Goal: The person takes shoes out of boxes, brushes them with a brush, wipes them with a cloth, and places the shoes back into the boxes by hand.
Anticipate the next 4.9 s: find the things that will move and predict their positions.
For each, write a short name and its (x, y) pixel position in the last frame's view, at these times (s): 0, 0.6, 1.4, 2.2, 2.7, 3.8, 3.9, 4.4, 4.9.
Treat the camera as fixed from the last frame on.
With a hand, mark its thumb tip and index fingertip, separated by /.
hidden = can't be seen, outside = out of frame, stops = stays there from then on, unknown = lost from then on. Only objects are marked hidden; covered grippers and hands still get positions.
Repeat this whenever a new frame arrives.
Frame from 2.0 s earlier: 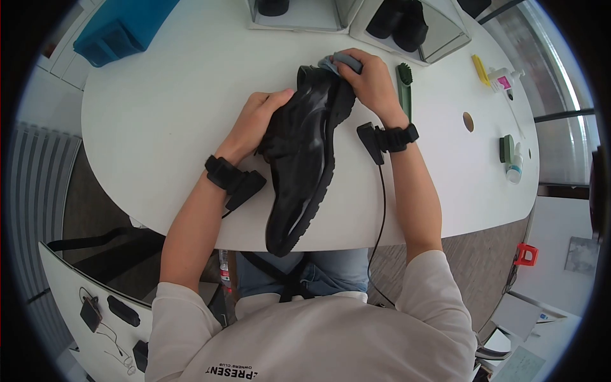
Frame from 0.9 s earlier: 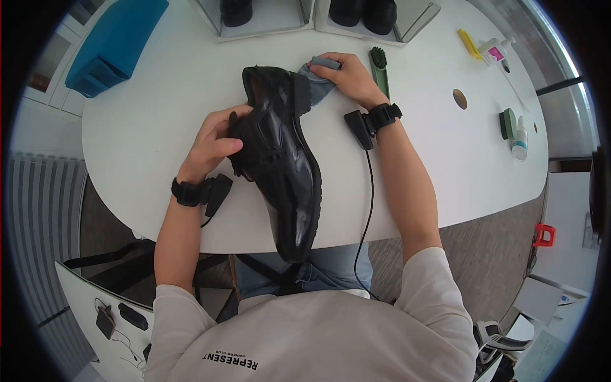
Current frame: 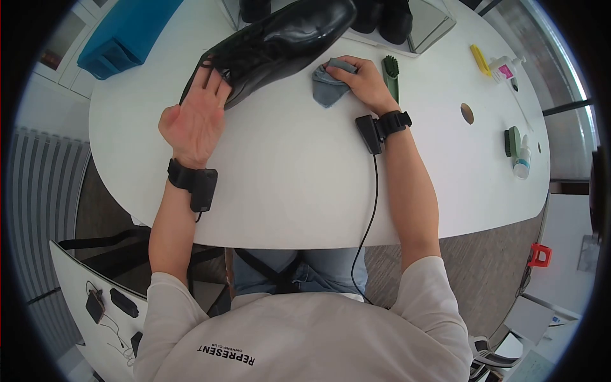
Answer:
black leather shoe: (267, 48) (273, 52) (267, 51) (264, 38) (296, 56) (280, 43) (292, 46) (310, 60) (262, 85)
gray-blue cloth: (329, 83) (329, 83) (329, 84) (329, 83) (332, 99) (339, 16) (364, 11) (396, 17) (299, 66)
left hand: (165, 115)/(211, 57) (175, 111)/(225, 54) (180, 107)/(225, 54) (156, 95)/(202, 59) (162, 106)/(211, 70) (200, 107)/(228, 70) (212, 106)/(235, 78) (220, 116)/(253, 85) (248, 107)/(248, 78)

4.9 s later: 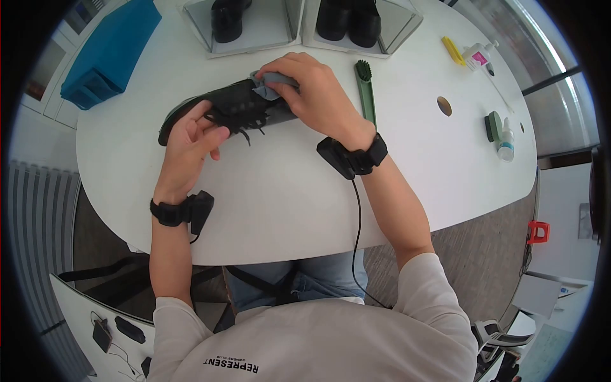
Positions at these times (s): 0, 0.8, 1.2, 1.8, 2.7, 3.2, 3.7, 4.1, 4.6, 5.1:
black leather shoe: (239, 106) (234, 120) (232, 117) (229, 88) (239, 83) (283, 88) (248, 92) (234, 72) (251, 98) (263, 70)
gray-blue cloth: (271, 84) (268, 100) (265, 98) (257, 75) (291, 43) (354, 25) (280, 76) (237, 137) (261, 75) (222, 127)
left hand: (227, 129)/(224, 100) (207, 116)/(200, 128) (228, 133)/(227, 125) (170, 106)/(199, 92) (186, 114)/(206, 90) (202, 137)/(248, 114) (177, 132)/(222, 110) (180, 117)/(223, 103) (198, 145)/(242, 145) (185, 137)/(233, 126)
right hand: (277, 82)/(268, 73) (269, 103)/(264, 90) (268, 102)/(262, 88) (266, 97)/(253, 82) (296, 47)/(298, 34) (353, 23)/(365, 5) (277, 86)/(272, 72) (244, 145)/(233, 131) (266, 80)/(261, 69) (235, 157)/(219, 136)

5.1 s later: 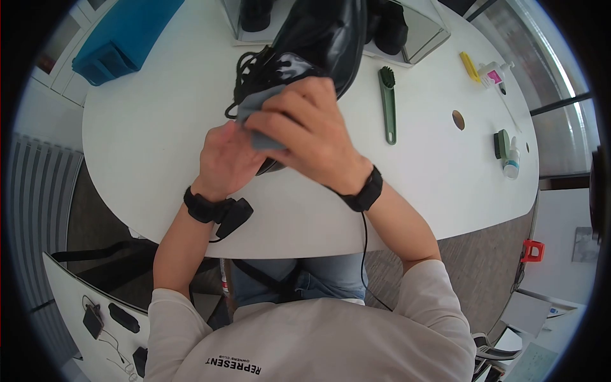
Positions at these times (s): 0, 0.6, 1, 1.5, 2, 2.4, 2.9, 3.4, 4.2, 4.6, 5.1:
black leather shoe: (305, 63) (302, 82) (288, 86) (325, 96) (300, 86) (278, 83) (286, 60) (282, 86) (272, 80) (276, 92) (272, 81)
gray-blue cloth: (258, 115) (376, 35) (327, 48) (402, 36) (365, 32) (327, 39) (264, 101) (337, 50) (258, 148) (239, 163) (297, 132)
left hand: (213, 120)/(267, 115) (232, 137)/(291, 118) (223, 129)/(281, 111) (248, 174)/(295, 131) (226, 128)/(285, 91) (215, 107)/(266, 79) (209, 105)/(262, 87) (202, 105)/(271, 80) (200, 96)/(246, 99) (219, 86)/(261, 84) (244, 115)/(266, 84)
right hand: (267, 147)/(257, 123) (375, 34)/(385, 21) (323, 64)/(332, 47) (386, 34)/(401, 20) (358, 41)/(370, 29) (326, 57)/(335, 44) (270, 132)/(272, 113) (324, 60)/(340, 51) (262, 165)/(268, 157) (267, 188)/(266, 178) (303, 156)/(307, 138)

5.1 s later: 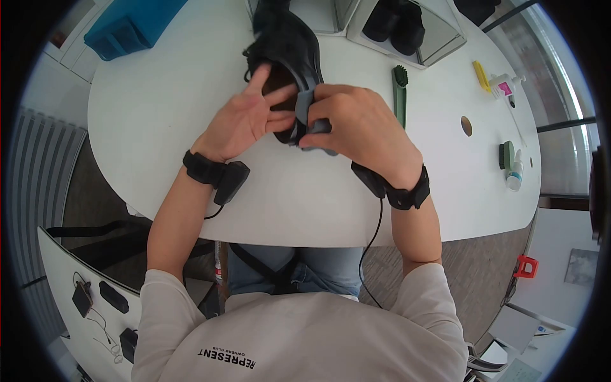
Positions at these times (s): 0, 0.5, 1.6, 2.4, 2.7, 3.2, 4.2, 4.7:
black leather shoe: (289, 65) (284, 54) (310, 128) (306, 96) (295, 84) (287, 79) (297, 97) (316, 110)
gray-blue cloth: (310, 117) (281, 110) (322, 94) (337, 71) (323, 83) (298, 125) (349, 91) (353, 77)
left hand: (259, 94)/(282, 68) (212, 69)/(253, 53) (254, 97)/(289, 85) (239, 81)/(279, 75) (225, 76)/(280, 70) (212, 60)/(258, 63) (213, 72)/(279, 68) (234, 86)/(294, 88)
right hand: (314, 142)/(320, 123) (287, 138)/(299, 123) (306, 102)/(321, 88) (326, 71)/(340, 68) (310, 101)/(327, 88) (309, 149)/(319, 135) (332, 86)/(346, 80) (340, 69)/(357, 65)

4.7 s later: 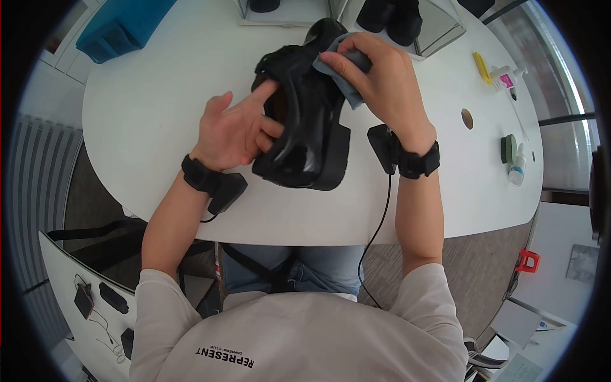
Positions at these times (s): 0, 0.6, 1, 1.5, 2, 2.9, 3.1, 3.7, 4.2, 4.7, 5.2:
black leather shoe: (305, 105) (281, 64) (269, 68) (316, 124) (332, 116) (312, 99) (313, 101) (307, 102) (325, 101) (301, 70) (263, 95)
gray-blue cloth: (344, 69) (256, 132) (313, 86) (351, 77) (400, 56) (436, 105) (439, 108) (431, 108) stops
left hand: (217, 84)/(284, 82) (182, 74)/(253, 50) (182, 68)/(244, 51) (232, 118)/(291, 99) (236, 138)/(295, 107) (227, 95)/(279, 84) (233, 98)/(279, 84) (262, 106)/(286, 124) (307, 187)/(295, 116) (274, 166)/(307, 119) (281, 197)/(283, 141)
right hand: (329, 60)/(348, 56) (291, 167)/(286, 149) (328, 117)/(318, 96) (353, 62)/(353, 50) (403, 41)/(407, 37) (450, 101)/(447, 103) (454, 103)/(451, 105) (447, 101)/(444, 105) (443, 99)/(441, 103) stops

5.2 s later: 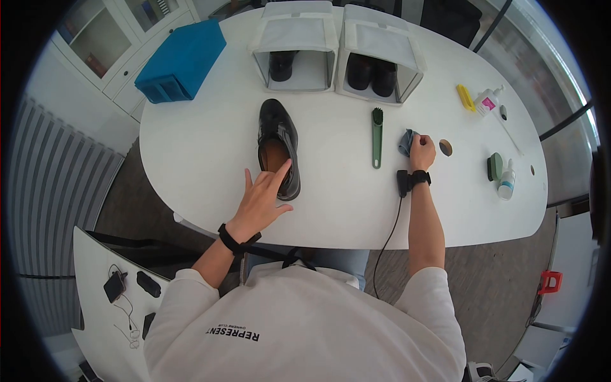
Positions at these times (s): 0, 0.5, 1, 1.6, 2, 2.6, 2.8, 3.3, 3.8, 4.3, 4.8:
black leather shoe: (278, 146) (277, 139) (295, 82) (312, 63) (321, 56) (319, 58) (315, 62) stops
black leather shoe: (282, 66) (282, 66) (282, 66) (282, 66) (282, 66) (282, 66) (291, 60) (286, 66) (289, 71) (283, 84) (281, 86)
left hand: (290, 208)/(290, 173) (280, 191)/(267, 177) (294, 133)/(289, 114) (307, 90)/(303, 76) (316, 75)/(311, 60) (313, 75)/(309, 57) (299, 65)/(292, 54) (285, 73)/(278, 53) (292, 78)/(278, 60) (287, 88)/(274, 66) (285, 90)/(271, 68)

